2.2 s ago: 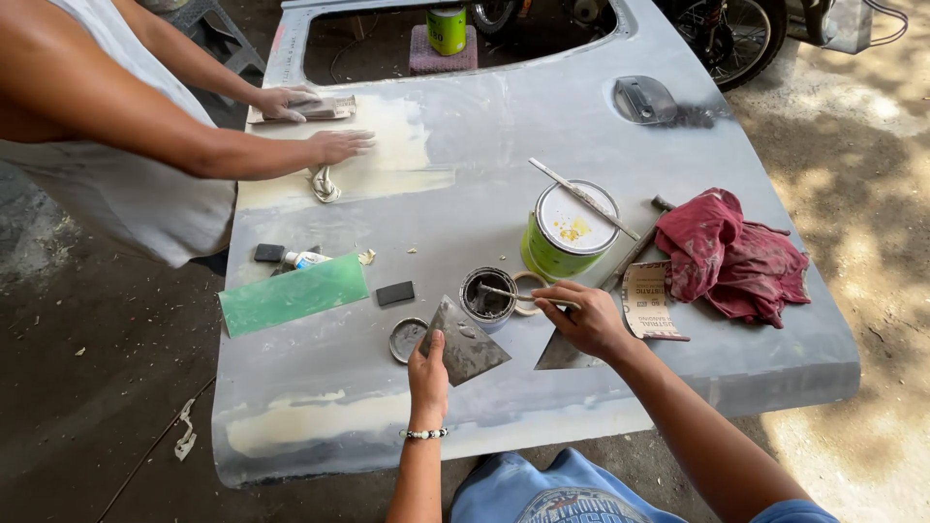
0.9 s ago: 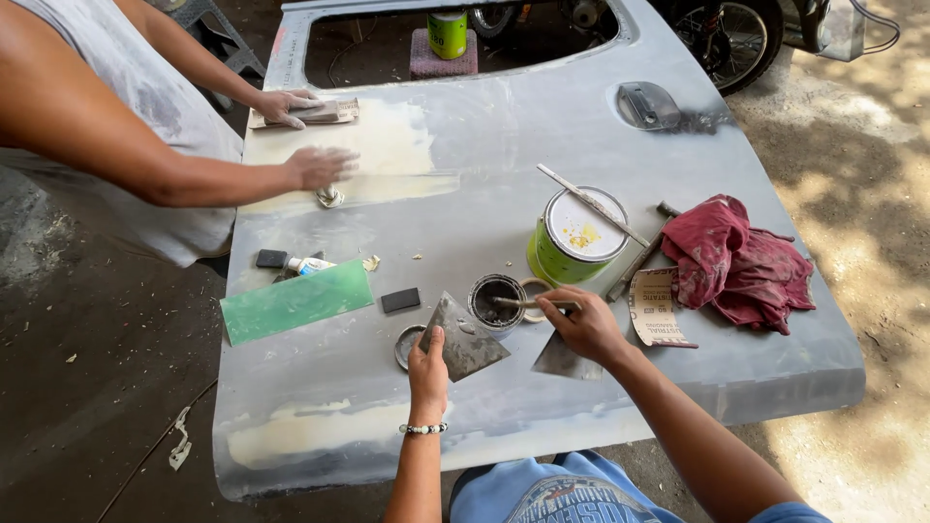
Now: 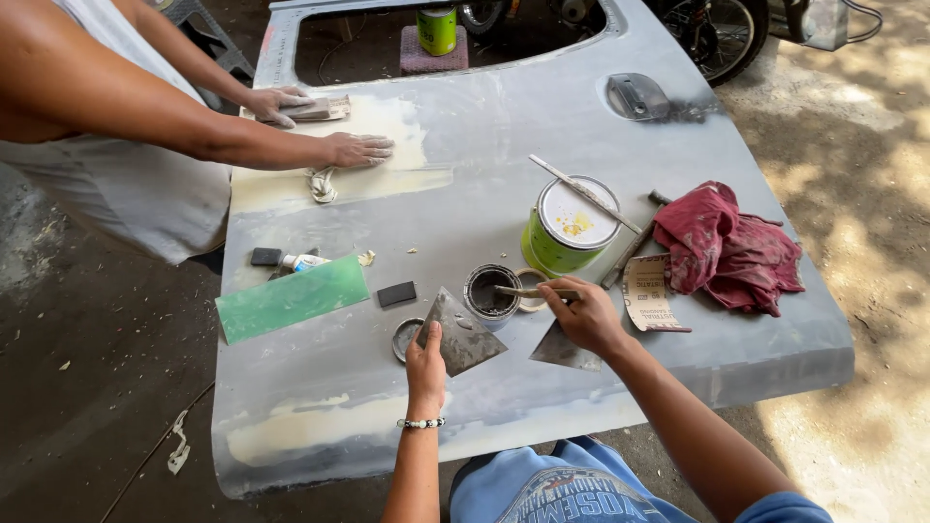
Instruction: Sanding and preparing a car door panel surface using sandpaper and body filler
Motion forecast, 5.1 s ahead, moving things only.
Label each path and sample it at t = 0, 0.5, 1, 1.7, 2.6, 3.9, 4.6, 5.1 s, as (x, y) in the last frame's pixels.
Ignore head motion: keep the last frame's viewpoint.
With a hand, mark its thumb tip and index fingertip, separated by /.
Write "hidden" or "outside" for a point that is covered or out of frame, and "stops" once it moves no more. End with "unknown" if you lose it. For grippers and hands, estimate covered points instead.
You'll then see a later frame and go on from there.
triangular metal putty spreader: (461, 336) (461, 335) (470, 317) (474, 313) (472, 316) (596, 380) (637, 484) outside
triangular metal putty spreader: (562, 349) (569, 353) (601, 360) (604, 386) (569, 345) (630, 423) outside outside
paint-stained stirring stick: (535, 293) (535, 295) (557, 292) (558, 315) (544, 290) (557, 295) stops
left hand: (434, 323)/(445, 320) (434, 322)/(444, 320) (445, 303)/(452, 294) (449, 298)/(457, 290) (445, 304)/(455, 296) (569, 353)/(581, 353) (610, 483)/(614, 471) outside
right hand: (542, 293)/(542, 290) (552, 288)/(547, 289) (593, 284)/(577, 284) (585, 324)/(572, 310) (557, 279)/(551, 282) (629, 380)/(603, 370) (760, 509)/(713, 492) outside/(729, 488)

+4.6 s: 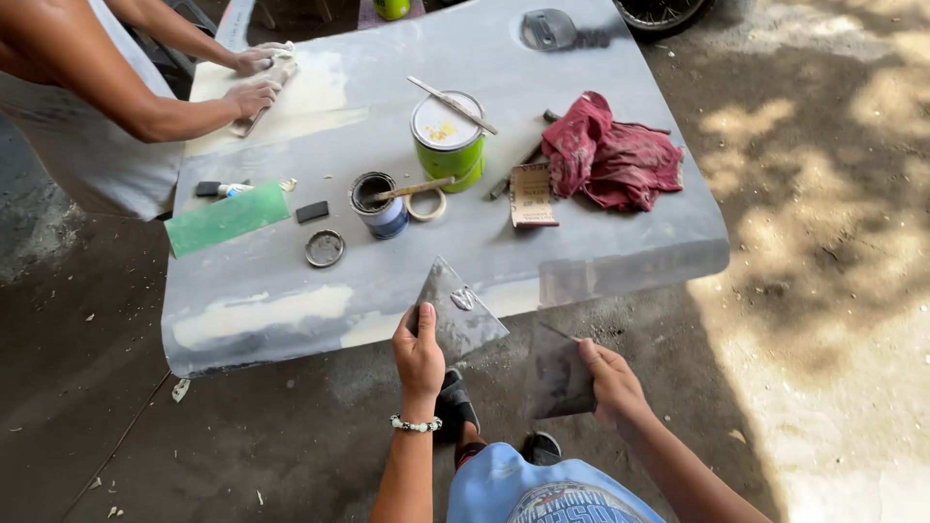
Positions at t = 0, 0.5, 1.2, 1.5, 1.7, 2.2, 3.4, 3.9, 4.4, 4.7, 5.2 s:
triangular metal putty spreader: (456, 312) (546, 353) (500, 352) (504, 342) (503, 326) (531, 331) (499, 346) (497, 339) (481, 336) (488, 331) (494, 329)
triangular metal putty spreader: (558, 372) (562, 368) (549, 331) (553, 378) (578, 381) (560, 332) (567, 384) (594, 345) (570, 380) (548, 339) (513, 316)
left hand: (425, 305)/(443, 307) (548, 361)/(546, 329) (459, 342)/(482, 331) (464, 329)/(483, 322) (473, 321)/(496, 331) (527, 351)/(529, 334) (459, 338)/(481, 333) (459, 334)/(481, 329) (443, 332)/(463, 328) (462, 337)/(475, 334) (480, 341)/(491, 334)
right hand: (581, 345)/(555, 341) (571, 355)/(563, 334) (572, 342)/(561, 318) (564, 372)/(550, 347) (590, 369)/(579, 354) (572, 321)/(567, 307) (580, 382)/(567, 369) (612, 357)/(600, 341) (577, 374)/(570, 370) (558, 355)/(550, 332) (529, 345)/(524, 321)

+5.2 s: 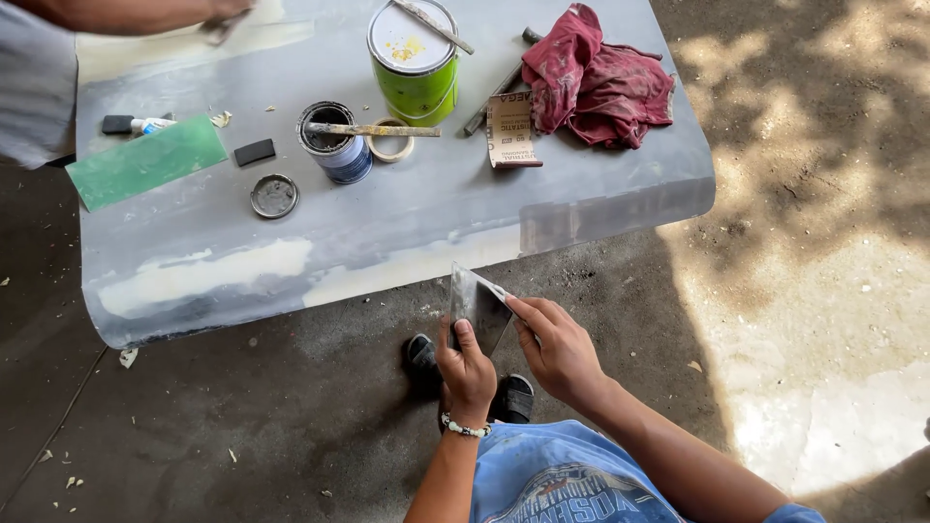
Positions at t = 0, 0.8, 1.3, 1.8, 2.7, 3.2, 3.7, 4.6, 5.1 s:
triangular metal putty spreader: (477, 307) (460, 328) (464, 323) (467, 316) (466, 314) (464, 316) (462, 317) (453, 315) (444, 298)
triangular metal putty spreader: (498, 293) (523, 233) (516, 229) (521, 265) (530, 283) (522, 217) (516, 234) (508, 273) (483, 294)
left hand: (462, 322)/(473, 312) (434, 337)/(449, 333) (437, 328)/(456, 332) (439, 319)/(456, 333) (437, 318)/(459, 325) (435, 321)/(455, 329) (434, 325)/(453, 335) (426, 323)/(445, 330) (431, 310)/(438, 298)
right hand: (517, 325)/(511, 298) (528, 251)/(510, 229) (520, 248)/(503, 225) (527, 283)/(509, 263) (533, 297)/(519, 288) (529, 229)/(513, 211) (527, 244)/(509, 234) (516, 288)/(503, 271) (489, 306)/(480, 284)

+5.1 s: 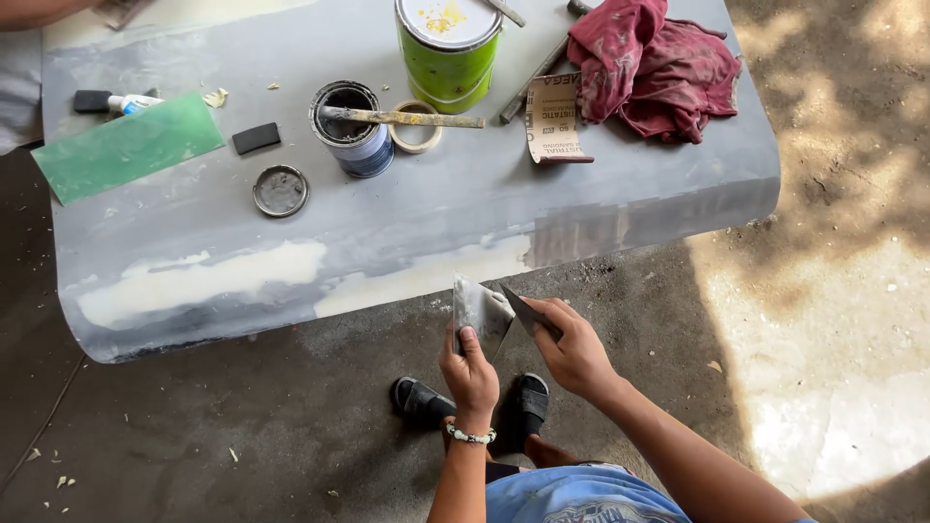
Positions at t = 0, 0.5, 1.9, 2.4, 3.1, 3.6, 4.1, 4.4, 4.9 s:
triangular metal putty spreader: (481, 314) (487, 321) (484, 353) (487, 347) (491, 345) (491, 342) (488, 345) (485, 344) (468, 344)
triangular metal putty spreader: (529, 312) (530, 333) (510, 239) (517, 266) (521, 235) (525, 260) (528, 265) (501, 246) (511, 281)
left hand: (466, 328)/(472, 313) (483, 343)/(480, 317) (475, 364)/(475, 349) (476, 357)/(477, 343) (478, 355)/(479, 341) (477, 353)/(478, 339) (473, 355)/(474, 339) (468, 354)/(471, 339) (453, 353)/(456, 341)
right hand: (536, 326)/(525, 300) (536, 324)/(526, 310) (525, 251)/(508, 235) (527, 282)/(514, 258) (527, 246)/(518, 227) (532, 281)/(521, 259) (529, 277)/(524, 261) (508, 268)/(494, 244) (523, 307)/(505, 277)

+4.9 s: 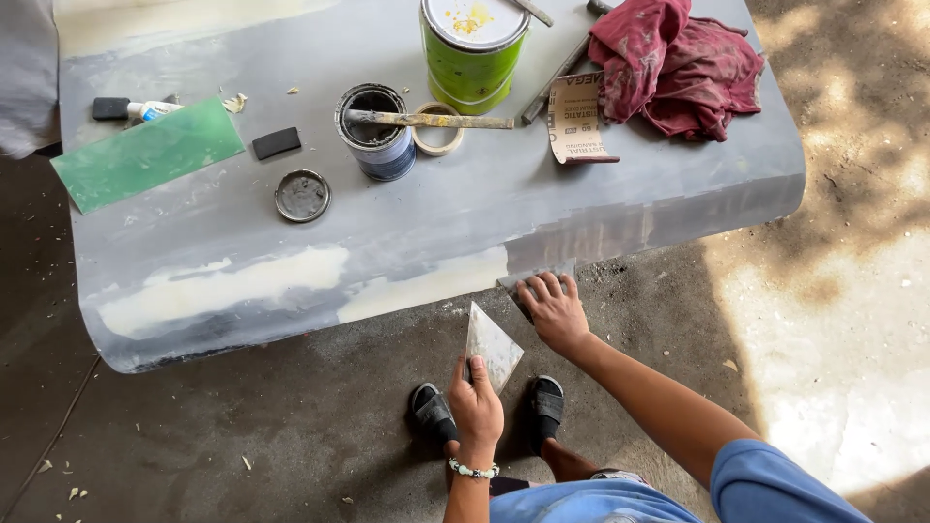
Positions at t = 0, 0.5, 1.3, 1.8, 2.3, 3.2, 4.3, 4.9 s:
triangular metal putty spreader: (491, 347) (485, 345) (478, 348) (467, 346) (462, 345) (453, 349) (461, 342) (449, 344)
triangular metal putty spreader: (529, 282) (529, 245) (514, 275) (506, 269) (491, 261) (526, 304) (509, 287) (507, 296)
left hand: (476, 357)/(478, 344) (469, 355)/(476, 343) (461, 357)/(465, 342) (449, 355)/(456, 342) (444, 353)/(451, 338) (433, 356)/(443, 345) (443, 347)/(451, 339) (430, 351)/(441, 348)
right hand: (542, 308)/(523, 278) (529, 265)/(522, 242) (518, 297)/(506, 274) (513, 298)/(498, 270) (493, 281)/(486, 262) (530, 329)/(519, 309) (511, 316)/(500, 290) (509, 322)/(496, 296)

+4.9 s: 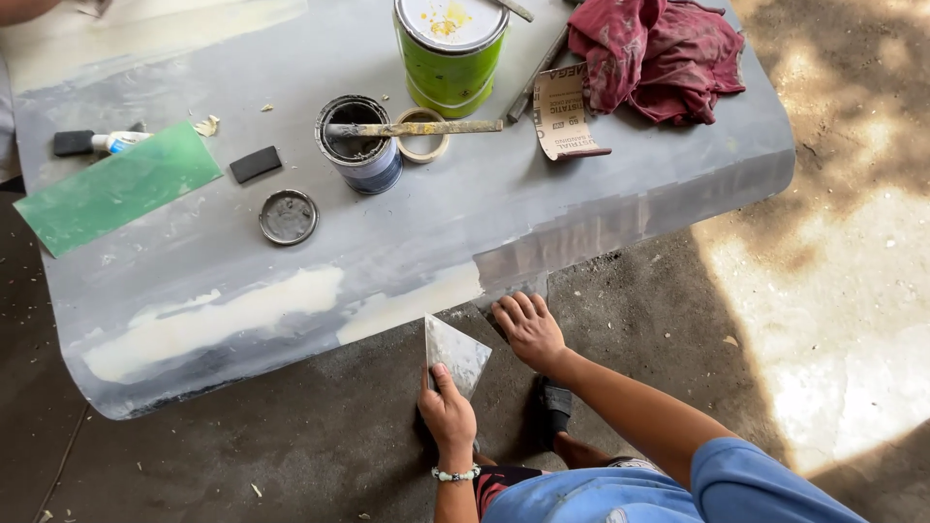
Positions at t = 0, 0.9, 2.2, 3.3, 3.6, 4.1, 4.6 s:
triangular metal putty spreader: (455, 356) (486, 349) (476, 355) (465, 373) (523, 408) (499, 404) (494, 405)
triangular metal putty spreader: (507, 299) (560, 279) (508, 259) (546, 350) (534, 367) (505, 238) (530, 280)
left hand: (437, 365)/(447, 361) (470, 359)/(477, 353) (457, 366)/(468, 362) (428, 371)/(442, 356) (486, 382)/(510, 367) (461, 392)/(478, 377) (456, 396)/(467, 376)
right hand: (511, 326)/(496, 300) (559, 313)/(546, 290) (513, 278)/(505, 264) (554, 333)/(553, 335) (514, 313)/(522, 324) (525, 255)/(508, 236) (541, 303)/(512, 291)

